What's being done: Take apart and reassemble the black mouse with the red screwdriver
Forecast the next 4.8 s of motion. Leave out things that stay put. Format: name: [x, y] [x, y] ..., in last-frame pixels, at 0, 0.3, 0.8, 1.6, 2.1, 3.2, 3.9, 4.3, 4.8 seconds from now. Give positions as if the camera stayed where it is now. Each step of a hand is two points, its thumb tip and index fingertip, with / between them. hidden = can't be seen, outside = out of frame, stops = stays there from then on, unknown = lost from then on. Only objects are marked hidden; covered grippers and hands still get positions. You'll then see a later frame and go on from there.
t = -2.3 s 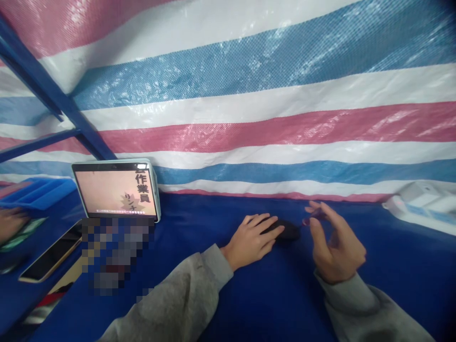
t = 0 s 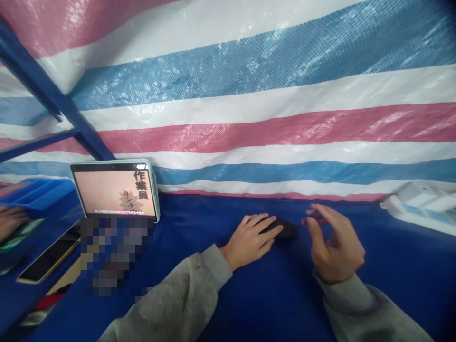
right hand: [310, 220]/[317, 204] [313, 222]/[319, 205] [310, 221]/[319, 207] [310, 221]/[320, 207] [313, 222]/[323, 206] [321, 221]/[321, 206] [311, 220]/[324, 207] stops

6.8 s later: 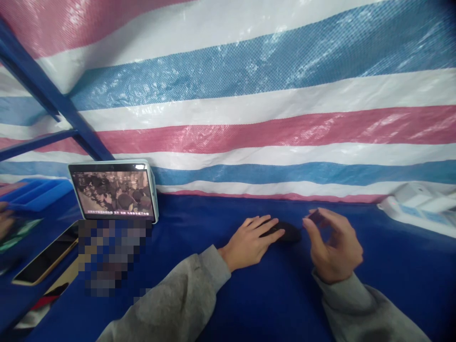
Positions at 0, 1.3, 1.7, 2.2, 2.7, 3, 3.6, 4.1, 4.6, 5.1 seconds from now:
black computer mouse: [279, 232] [279, 231] [279, 231] [278, 232] [279, 232] [279, 231] [279, 231] [278, 232] [278, 230] [273, 225]
left hand: [271, 242]/[285, 232] [270, 243]/[284, 232] [269, 242]/[285, 232] [269, 241]/[285, 232] [269, 241]/[285, 232] [269, 240]/[284, 231] [269, 242]/[285, 232] [269, 241]/[284, 232] [270, 241]/[284, 231] [266, 232]/[273, 219]
right hand: [305, 221]/[318, 209] [314, 221]/[317, 208] [310, 219]/[315, 208] [312, 220]/[318, 206] [307, 219]/[315, 208] [316, 222]/[316, 207] [311, 221]/[317, 209] [311, 221]/[316, 208] [315, 216]/[335, 196] [297, 232]/[296, 221]

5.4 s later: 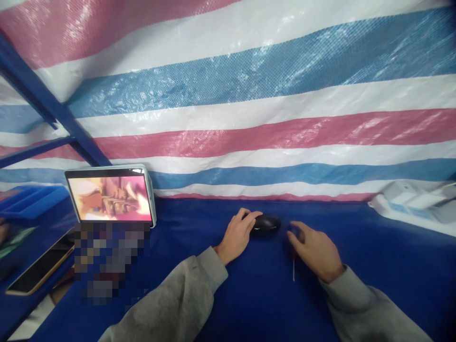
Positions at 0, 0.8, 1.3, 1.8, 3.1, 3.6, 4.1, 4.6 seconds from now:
black computer mouse: [263, 224] [267, 231] [271, 231] [271, 231] [272, 232] [271, 230] [272, 230] [267, 228]
left hand: [254, 220]/[263, 215] [262, 227]/[266, 222] [258, 227]/[262, 224] [254, 222]/[259, 222] [256, 223]/[259, 224] [262, 229]/[262, 223] [266, 240]/[265, 222] [257, 222]/[258, 216]
right hand: [290, 230]/[290, 223] [275, 238]/[276, 220] [275, 239]/[276, 223] [274, 239]/[276, 224] [275, 239]/[276, 224] [275, 240]/[276, 224] [276, 238]/[276, 223] [281, 233]/[277, 221]

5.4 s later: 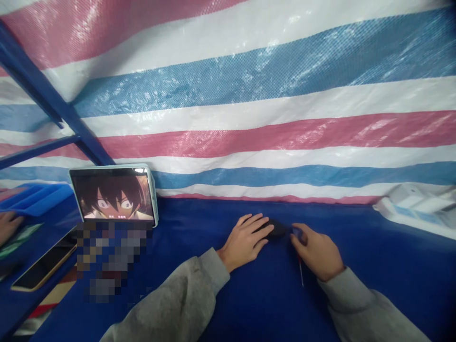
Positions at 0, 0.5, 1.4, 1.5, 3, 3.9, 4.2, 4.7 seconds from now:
black computer mouse: [270, 229] [274, 237] stops
small red screwdriver: [299, 256] [315, 227] [310, 226] [306, 223] [307, 223] stops
left hand: [268, 240]/[275, 228] [273, 248]/[282, 238] stops
right hand: [293, 231]/[292, 224] [317, 230]/[325, 217] [311, 228]/[315, 212] [303, 222]/[310, 209] [303, 225]/[316, 207] [302, 227]/[314, 207] [306, 226]/[319, 205] [303, 224]/[319, 205]

